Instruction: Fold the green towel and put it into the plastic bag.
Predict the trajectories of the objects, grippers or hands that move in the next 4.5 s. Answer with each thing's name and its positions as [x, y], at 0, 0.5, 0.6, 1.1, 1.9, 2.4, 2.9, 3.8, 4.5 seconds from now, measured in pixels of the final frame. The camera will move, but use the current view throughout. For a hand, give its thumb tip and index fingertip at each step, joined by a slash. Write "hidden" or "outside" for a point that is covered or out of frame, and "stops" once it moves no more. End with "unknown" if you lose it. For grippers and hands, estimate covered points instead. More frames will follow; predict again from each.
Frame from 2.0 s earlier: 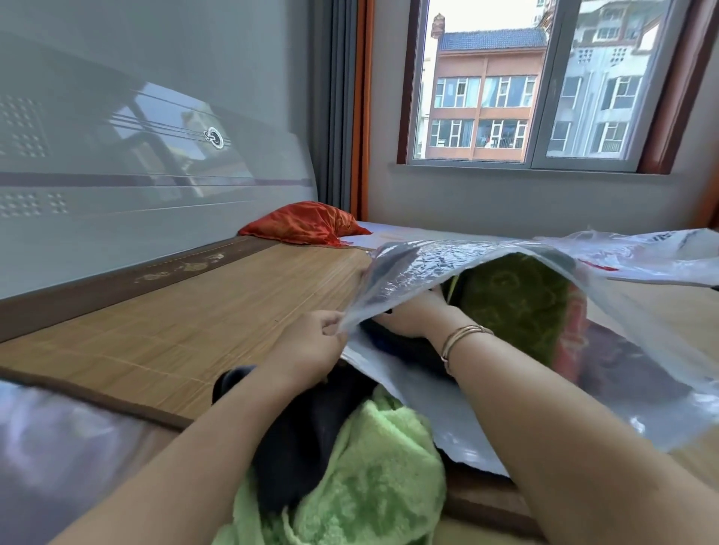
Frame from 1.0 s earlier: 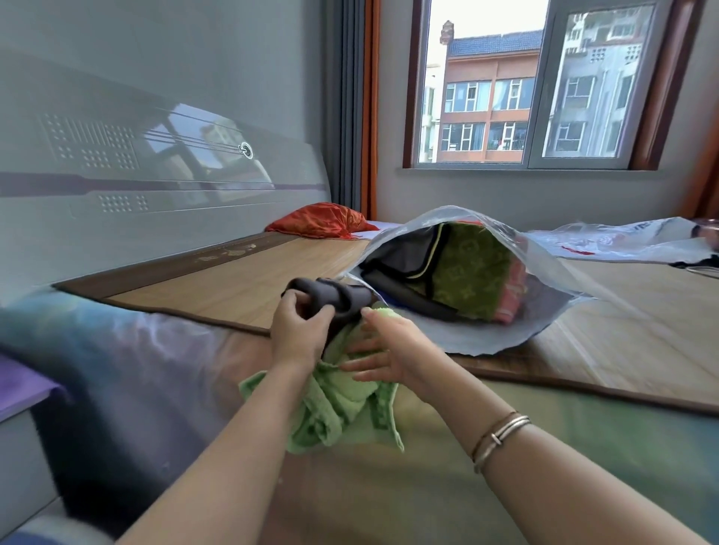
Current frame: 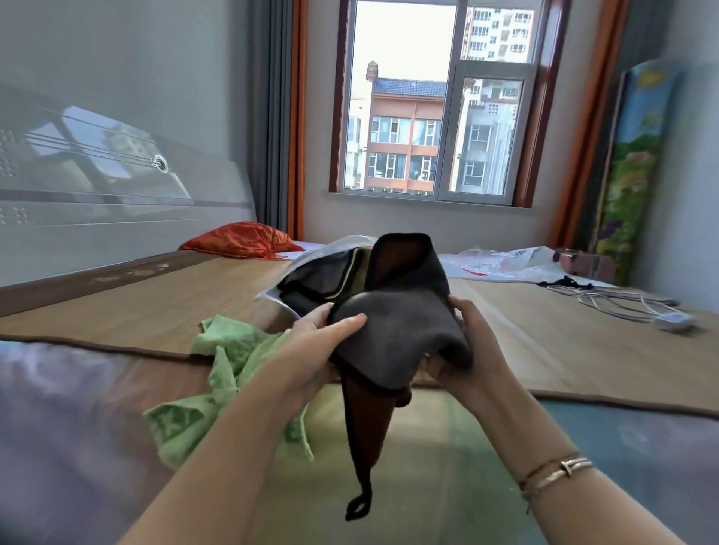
gray and brown towel: [393, 331] [363, 378] [360, 381] [372, 416] [372, 395] [365, 394] [373, 424] [406, 423] [411, 447]
left hand: [366, 320]/[369, 312] [342, 294]/[360, 299] [335, 298]/[352, 297] [324, 317]/[314, 349] [356, 331]/[366, 324] [332, 312]/[349, 303] [282, 320]/[295, 308] [303, 402]/[310, 396] [348, 335]/[350, 345]
right hand: [439, 295]/[425, 298] [397, 350]/[396, 364] [402, 337]/[387, 351] [411, 336]/[403, 330] [408, 320]/[395, 326] [405, 341]/[419, 343] [438, 365]/[445, 355] [481, 354]/[468, 342] [455, 358]/[453, 366]

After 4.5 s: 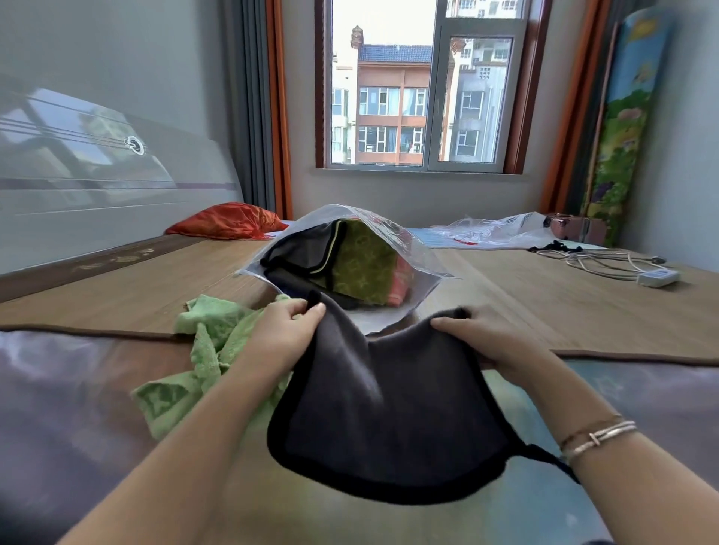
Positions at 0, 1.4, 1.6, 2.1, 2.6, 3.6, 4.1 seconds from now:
gray and brown towel: [391, 407] [313, 279] [322, 269] [325, 268] [319, 266] stops
light green striped towel: [208, 360] [208, 360] [208, 360] [208, 360] [233, 347] [391, 421] [381, 434]
clear plastic zip bag: [346, 265] [327, 241] [326, 245] [336, 250] [345, 263] stops
left hand: [324, 302]/[328, 312] [254, 263]/[234, 263] [252, 256]/[248, 269] [255, 261]/[248, 270] [227, 345]/[196, 338] [315, 309]/[310, 292] [284, 323]/[277, 347]
right hand: [432, 320]/[430, 327] [314, 266]/[314, 241] [298, 289]/[293, 266] [294, 283]/[290, 262] [267, 329]/[296, 322] [404, 353]/[410, 316] [446, 324]/[455, 342]

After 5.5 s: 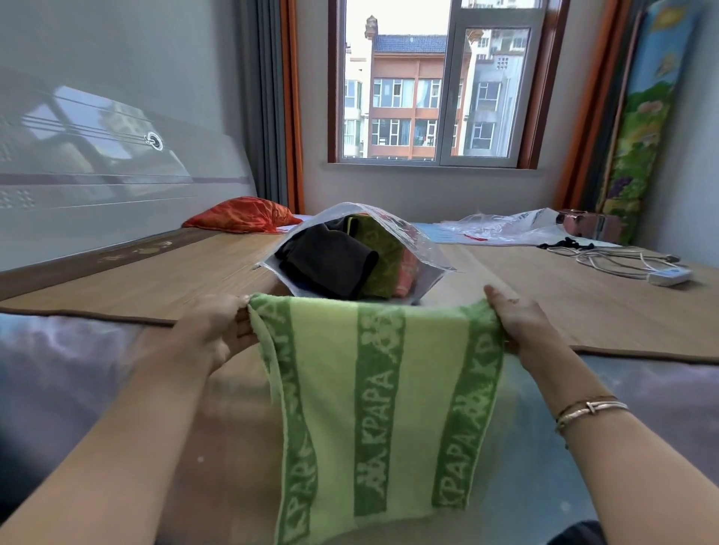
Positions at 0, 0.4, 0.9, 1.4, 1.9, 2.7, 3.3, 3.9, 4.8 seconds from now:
light green striped towel: [380, 405] [359, 416] [370, 333] [370, 355] [365, 342] [355, 400] [369, 380] [367, 383] [327, 325]
left hand: [248, 303]/[266, 302] [231, 326]/[274, 303] [269, 256]/[278, 196] [263, 254]/[248, 263] [269, 248]/[271, 252] [282, 343]/[270, 360] [283, 358]/[274, 336] [288, 349]/[278, 345] [316, 316]/[308, 273]
right hand: [481, 286]/[481, 309] [466, 317]/[449, 317] [468, 242]/[480, 243] [467, 239]/[483, 247] [460, 254]/[447, 250] [439, 356]/[443, 358] [455, 347]/[449, 323] [431, 351]/[457, 333] [368, 281]/[357, 280]

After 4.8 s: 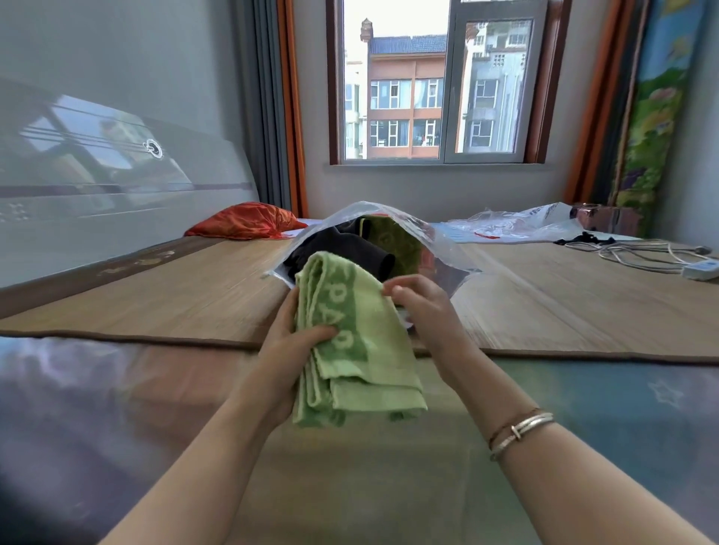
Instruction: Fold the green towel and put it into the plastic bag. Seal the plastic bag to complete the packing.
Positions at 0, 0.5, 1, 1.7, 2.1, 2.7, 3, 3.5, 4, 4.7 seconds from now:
light green striped towel: [354, 343] [378, 265] [398, 263] [392, 254] [390, 252] [394, 265] stops
clear plastic zip bag: [373, 247] [373, 247] [370, 267] [373, 265] [368, 263] [366, 257] [369, 261] [373, 274] stops
left hand: [338, 331]/[326, 282] [358, 256]/[340, 231] [367, 299]/[343, 270] [366, 312]/[356, 288] [355, 299]/[356, 301] [266, 249]/[272, 283] [270, 275]/[266, 279] [281, 290]/[281, 304] [280, 302]/[283, 311] [282, 306]/[270, 313]
right hand: [394, 288]/[381, 288] [385, 259]/[402, 257] [418, 257]/[440, 270] [365, 285]/[388, 231] [379, 281]/[388, 241] [319, 306]/[302, 312] [283, 290]/[277, 321] [279, 291]/[280, 303] [300, 302]/[303, 309] [345, 299]/[351, 305]

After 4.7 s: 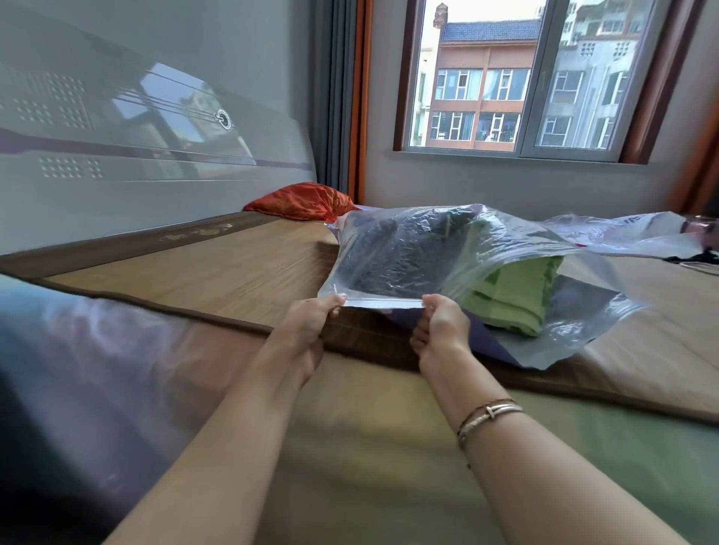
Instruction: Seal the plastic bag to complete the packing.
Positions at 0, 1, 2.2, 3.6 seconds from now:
gray and brown towel: [407, 267] [407, 267] [407, 267] [363, 255]
light green striped towel: [508, 279] [508, 279] [508, 279] [438, 269]
clear plastic zip bag: [472, 279] [449, 278] [437, 273] [389, 270]
left hand: [348, 300]/[335, 308] [453, 305]/[461, 317] [495, 295]/[506, 332] [398, 303]/[403, 307]
right hand: [422, 300]/[433, 310] [449, 306]/[450, 313] [524, 321]/[535, 337] [566, 285]/[559, 264]

